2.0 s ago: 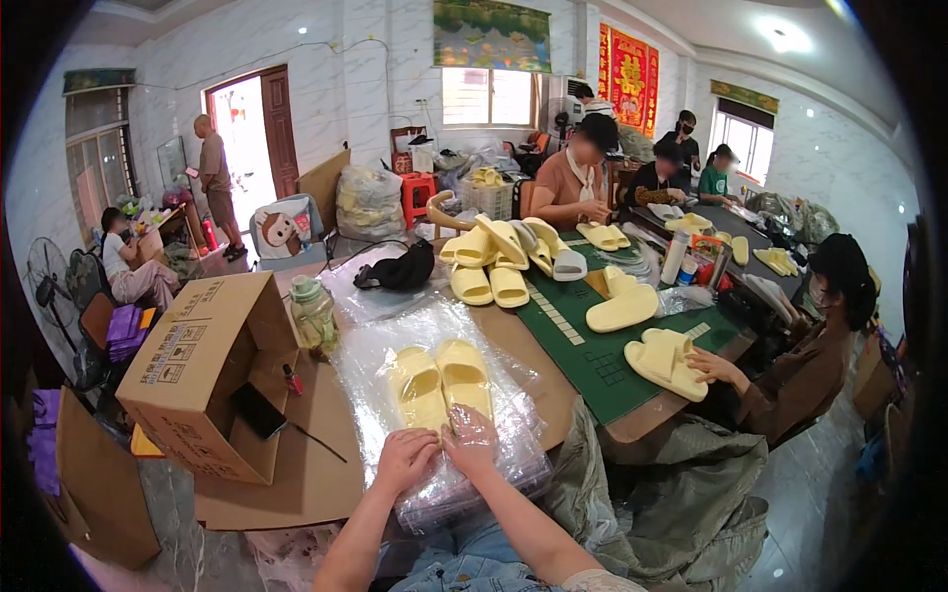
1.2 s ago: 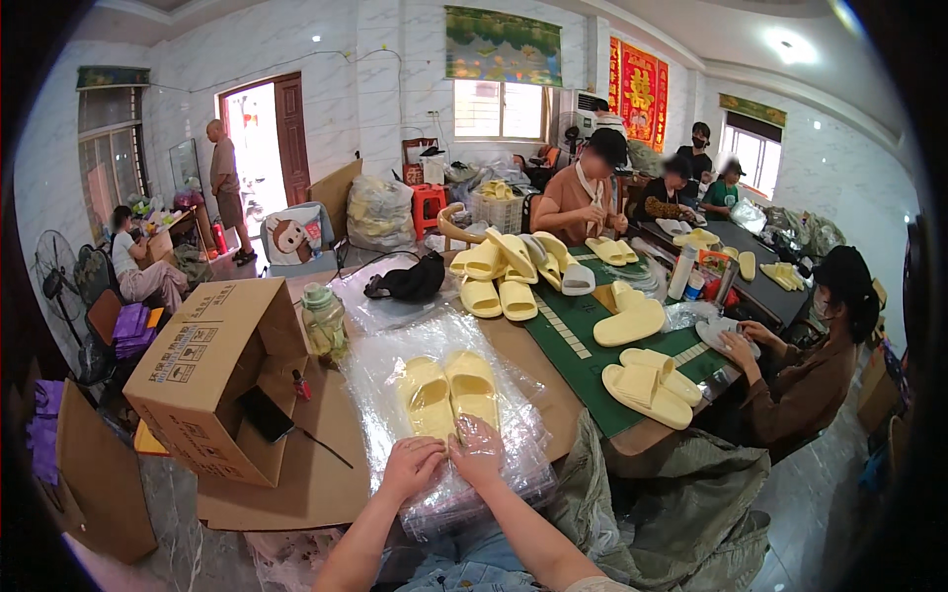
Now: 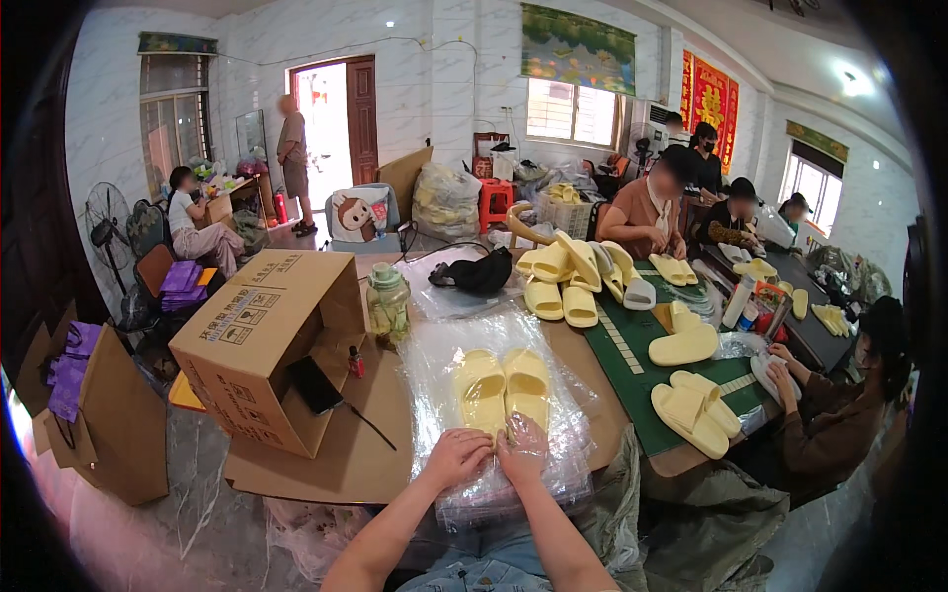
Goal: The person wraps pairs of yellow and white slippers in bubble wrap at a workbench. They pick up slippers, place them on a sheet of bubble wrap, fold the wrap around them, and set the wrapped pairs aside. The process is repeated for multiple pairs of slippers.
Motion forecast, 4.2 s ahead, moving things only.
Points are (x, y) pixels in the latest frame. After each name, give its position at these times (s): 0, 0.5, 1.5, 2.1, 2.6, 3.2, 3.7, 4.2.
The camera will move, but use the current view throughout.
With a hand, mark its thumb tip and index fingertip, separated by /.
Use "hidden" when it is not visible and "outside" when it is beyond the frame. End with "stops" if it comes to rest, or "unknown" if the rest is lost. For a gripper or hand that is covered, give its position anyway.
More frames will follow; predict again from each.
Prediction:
left hand: (487, 452)/(489, 443) (486, 451)/(488, 444) (485, 450)/(488, 444) (486, 451)/(488, 444) (486, 451)/(488, 444) (484, 450)/(487, 441) (455, 426)/(446, 403) (470, 434)/(455, 408)
right hand: (502, 433)/(510, 421) (501, 433)/(510, 422) (500, 434)/(509, 422) (499, 434)/(509, 421) (500, 434)/(509, 421) (504, 433)/(509, 422) (515, 413)/(528, 402) (504, 392)/(513, 393)

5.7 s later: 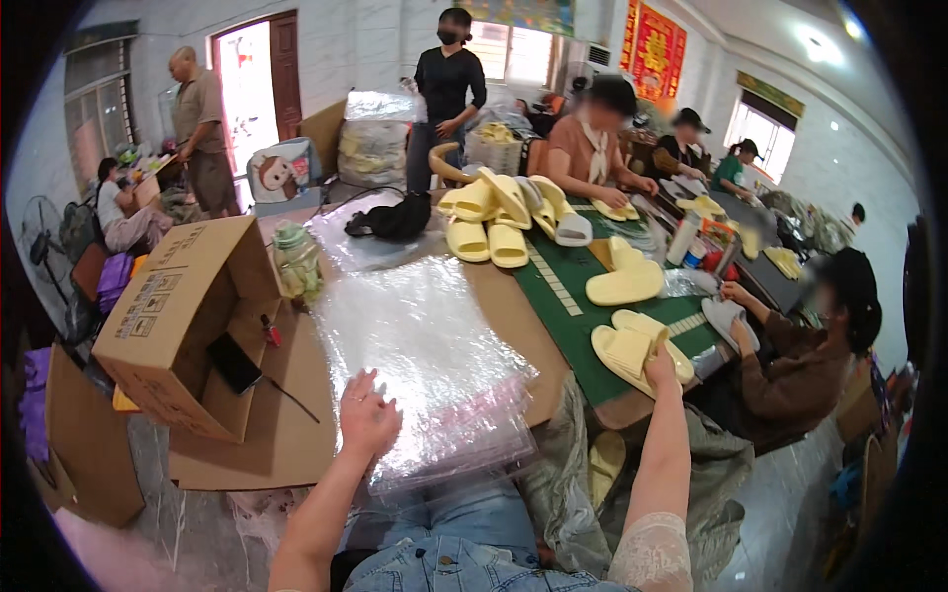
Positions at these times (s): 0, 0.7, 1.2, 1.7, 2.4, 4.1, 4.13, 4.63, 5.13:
pair of yellow slippers: (640, 352) (610, 385) (610, 383) (497, 450) (428, 360) stops
clear plastic bag: (427, 355) (427, 355) (419, 359) (412, 360) (414, 380) (432, 382) stops
left hand: (395, 405)/(388, 392) (433, 410)/(427, 384) (414, 386)/(413, 385) (421, 386)/(421, 382) (440, 438)/(444, 427) (397, 392)/(388, 361) stops
right hand: (645, 357)/(658, 338) (614, 373)/(624, 378) (617, 372)/(624, 383) (501, 442)/(514, 439) (421, 354)/(433, 352) (439, 397)/(442, 381) stops

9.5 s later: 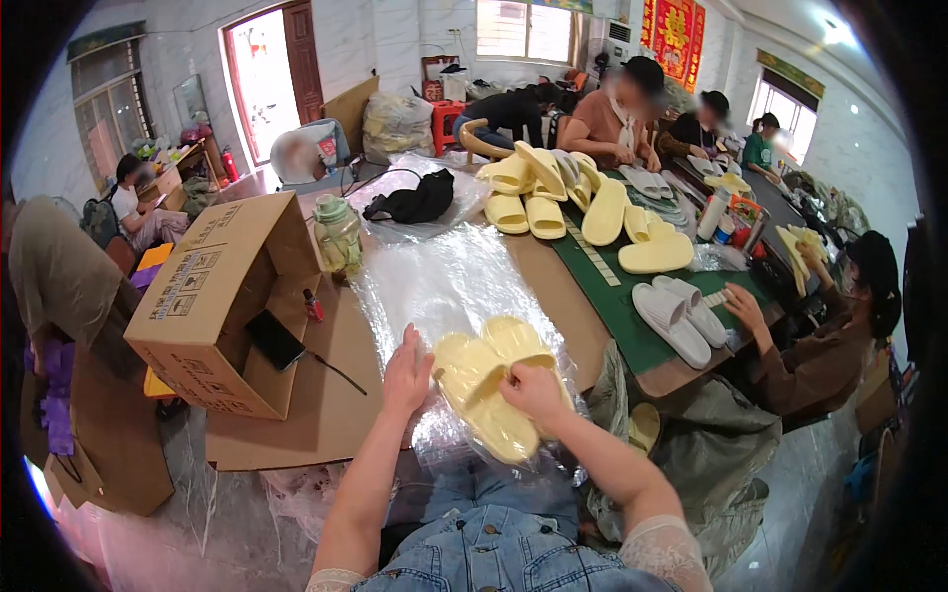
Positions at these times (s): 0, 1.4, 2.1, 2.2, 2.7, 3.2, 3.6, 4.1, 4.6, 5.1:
pair of yellow slippers: (501, 385) (670, 471) stops
pair of white slippers: (678, 318) (677, 315) (644, 360) (645, 359) (558, 407) (498, 374) (469, 335) (473, 340) stops
clear plastic bag: hidden (465, 324) (465, 324) (465, 327) (455, 338) (467, 338) (467, 343) (475, 352) stops
left hand: (432, 356)/(410, 327) (440, 370)/(426, 349) (470, 382)/(461, 352) (464, 376)/(460, 353) (459, 364)/(461, 345) (486, 385)/(500, 359) (479, 419)/(493, 390) (437, 362)/(423, 326) (429, 359)/(418, 326) (429, 359)/(417, 327)
right hand: (501, 381)/(514, 384) (672, 316)/(687, 301) (643, 352)/(654, 355) (644, 351)/(654, 356) (578, 402)/(571, 387) (496, 371)/(507, 365) (465, 341)/(476, 325) (477, 369)/(485, 342) stops

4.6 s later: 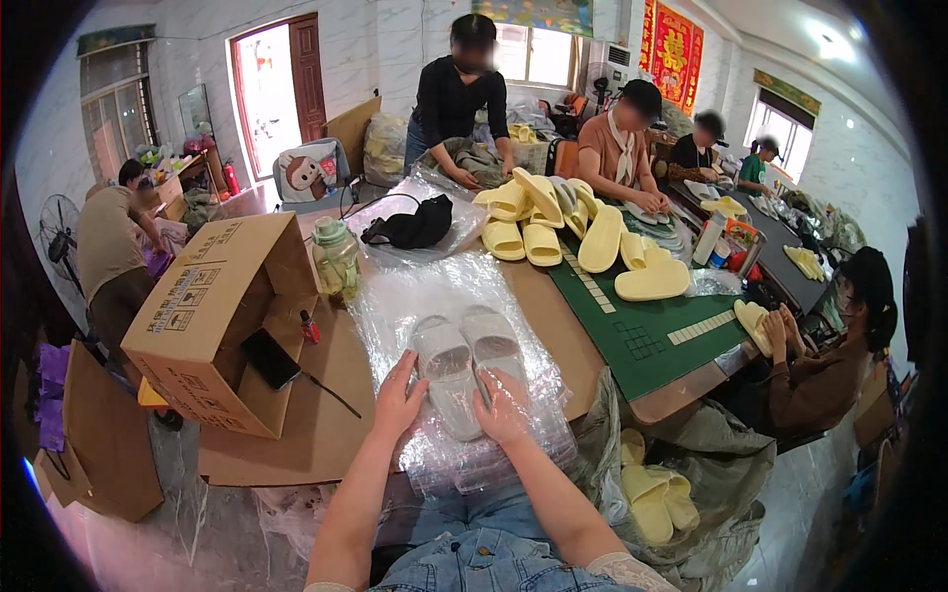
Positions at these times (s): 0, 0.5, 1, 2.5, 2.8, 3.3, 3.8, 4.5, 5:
right hand: (476, 394)/(481, 374) (475, 394)/(480, 375) (476, 393)/(481, 373) (478, 394)/(482, 375) (477, 393)/(482, 374) (486, 470)/(479, 453) (474, 370)/(498, 361) (468, 361)/(482, 362) (469, 361)/(483, 362)

